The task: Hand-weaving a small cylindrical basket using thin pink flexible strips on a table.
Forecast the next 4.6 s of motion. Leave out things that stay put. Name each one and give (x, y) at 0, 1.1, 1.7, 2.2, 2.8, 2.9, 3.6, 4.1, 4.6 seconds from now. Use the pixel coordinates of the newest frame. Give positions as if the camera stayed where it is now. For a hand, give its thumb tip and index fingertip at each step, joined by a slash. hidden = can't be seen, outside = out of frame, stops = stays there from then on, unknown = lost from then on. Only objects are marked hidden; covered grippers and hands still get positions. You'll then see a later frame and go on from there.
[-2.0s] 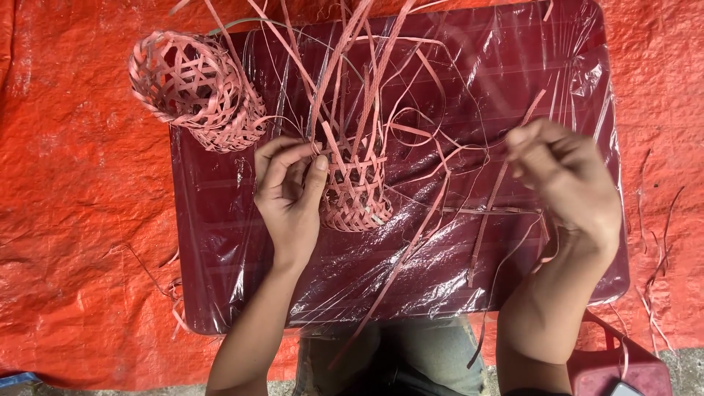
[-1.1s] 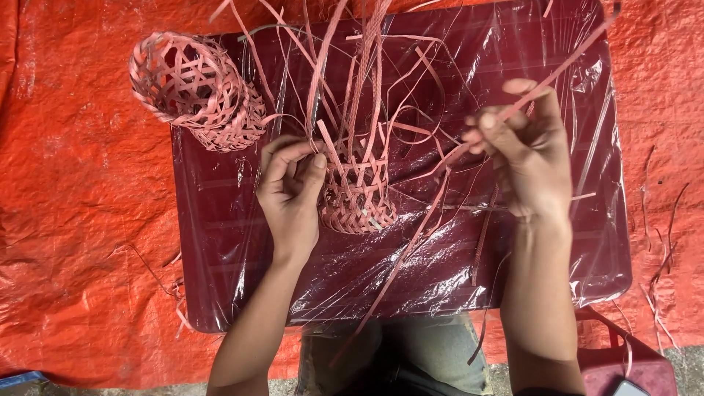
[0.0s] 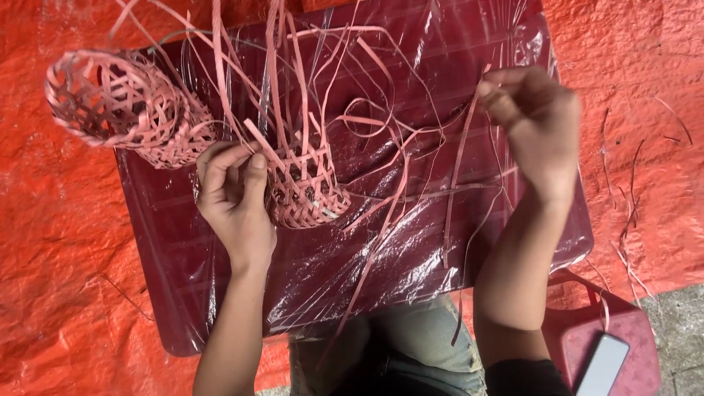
unfinished pink woven basket: (305, 187) (312, 199) (319, 199) (318, 200) (326, 201) (325, 200) (323, 201) (326, 206) (329, 207)
left hand: (262, 157)/(254, 153) (281, 165)/(272, 158) (289, 166)/(279, 156) (290, 167)/(280, 158) (298, 166)/(285, 154) (297, 166)/(284, 155) (293, 170)/(282, 160) (303, 175)/(291, 163) (309, 176)/(295, 161)
right hand: (483, 89)/(485, 88) (502, 78)/(525, 61) (409, 117)/(438, 99) (409, 108)/(428, 95) (377, 133)/(382, 109) (366, 143)/(364, 126) (395, 121)/(387, 116) (369, 155)/(364, 146) (361, 159)/(357, 145)

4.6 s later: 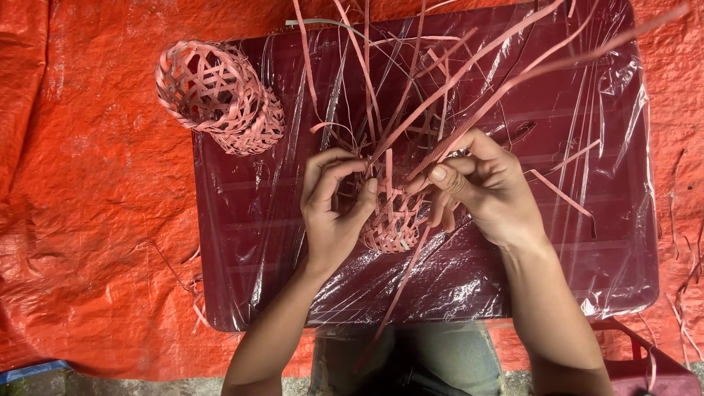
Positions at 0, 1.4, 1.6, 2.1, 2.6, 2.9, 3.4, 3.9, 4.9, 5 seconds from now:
unfinished pink woven basket: (392, 217) (389, 201) (388, 197) (391, 194) (396, 197) (402, 200) (405, 198) (404, 200) (401, 192) (405, 195)
left hand: (373, 183)/(364, 168) (424, 240)/(383, 161) (416, 231)/(385, 168) (411, 225)/(391, 169) (397, 220)/(405, 188) (397, 223)/(406, 195) (398, 222)/(409, 191) (405, 226)/(410, 194) (387, 207)/(409, 188) (390, 210)/(412, 188)
right hand: (434, 175)/(432, 162) (447, 148)/(446, 137) (449, 143)/(446, 134) (459, 140)/(458, 134) (437, 150)/(435, 146) (437, 157)/(435, 151) (449, 152)/(445, 143) (456, 169)/(451, 163) (442, 162)/(436, 161) (437, 159)/(432, 157)

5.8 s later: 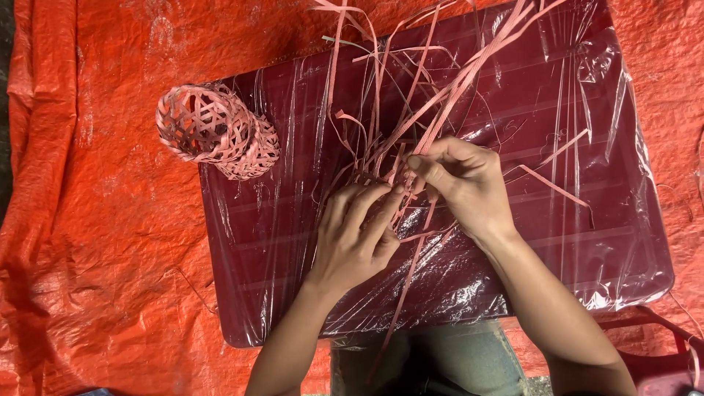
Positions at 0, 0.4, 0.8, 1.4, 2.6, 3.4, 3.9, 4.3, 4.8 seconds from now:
unfinished pink woven basket: (388, 204) (374, 211) (370, 221) (375, 253) (373, 250) (373, 253) (382, 254) (388, 254) (394, 252)
left hand: (381, 221)/(406, 192) (381, 217)/(386, 187) (375, 211)/(373, 173) (382, 242)/(379, 235) (379, 229)/(382, 211) (376, 227)/(380, 214) (391, 243)/(390, 222) (395, 238)/(391, 224) (391, 226)/(389, 213)
right hand: (410, 163)/(412, 167) (412, 181)/(411, 179) (398, 204)/(397, 199) (399, 229)/(392, 215) (401, 207)/(400, 194) (396, 219)/(395, 199) (400, 219)/(397, 194) (405, 218)/(404, 198) (399, 226)/(396, 194)

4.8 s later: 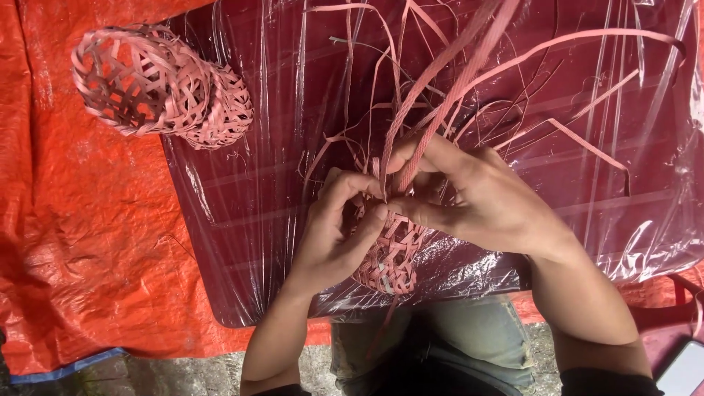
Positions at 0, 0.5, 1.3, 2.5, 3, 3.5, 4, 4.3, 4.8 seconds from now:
unfinished pink woven basket: (389, 244) (389, 237) (388, 235) (386, 237) (388, 239) (387, 241) (388, 249) (389, 248) (381, 204)
left hand: (385, 212)/(382, 193) (374, 215)/(379, 202) (380, 223)/(383, 209) (377, 209)/(382, 201) (383, 215)/(387, 200) (378, 213)/(381, 201) (390, 240)/(379, 199) (388, 234)/(375, 193) (363, 198)/(331, 182)
right hand: (395, 211)/(390, 173) (413, 183)/(403, 154) (406, 188)/(402, 159) (413, 191)/(404, 167) (411, 189)/(402, 171) (404, 198)/(389, 191) (424, 209)/(385, 209) (416, 201)/(391, 194) (407, 192)/(406, 183)

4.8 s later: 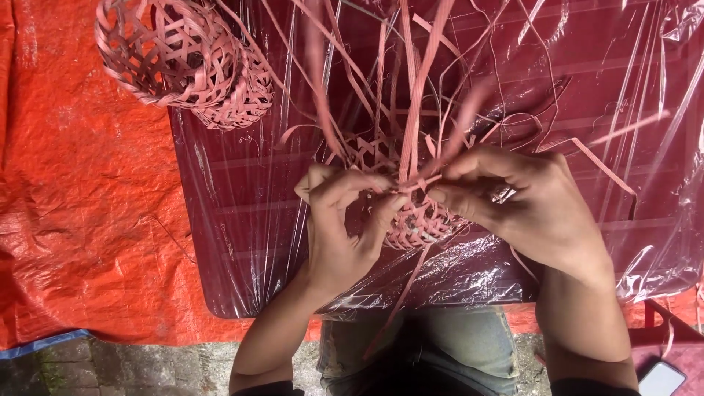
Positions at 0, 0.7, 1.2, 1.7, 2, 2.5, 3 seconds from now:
unfinished pink woven basket: (416, 205) (416, 212) (416, 211) (418, 210) (417, 208) (417, 205) (418, 190)
left hand: (396, 197)/(369, 176) (409, 210)/(394, 182) (409, 215)/(404, 182) (417, 219)/(417, 192) (408, 208)/(414, 189) (410, 206)/(408, 185) (396, 195)/(380, 152)
right hand: (443, 195)/(443, 185) (438, 206)/(437, 183) (443, 189)/(452, 138) (444, 187)/(455, 172) (516, 156)/(514, 153) (457, 181)/(456, 168) (480, 142)/(488, 136)

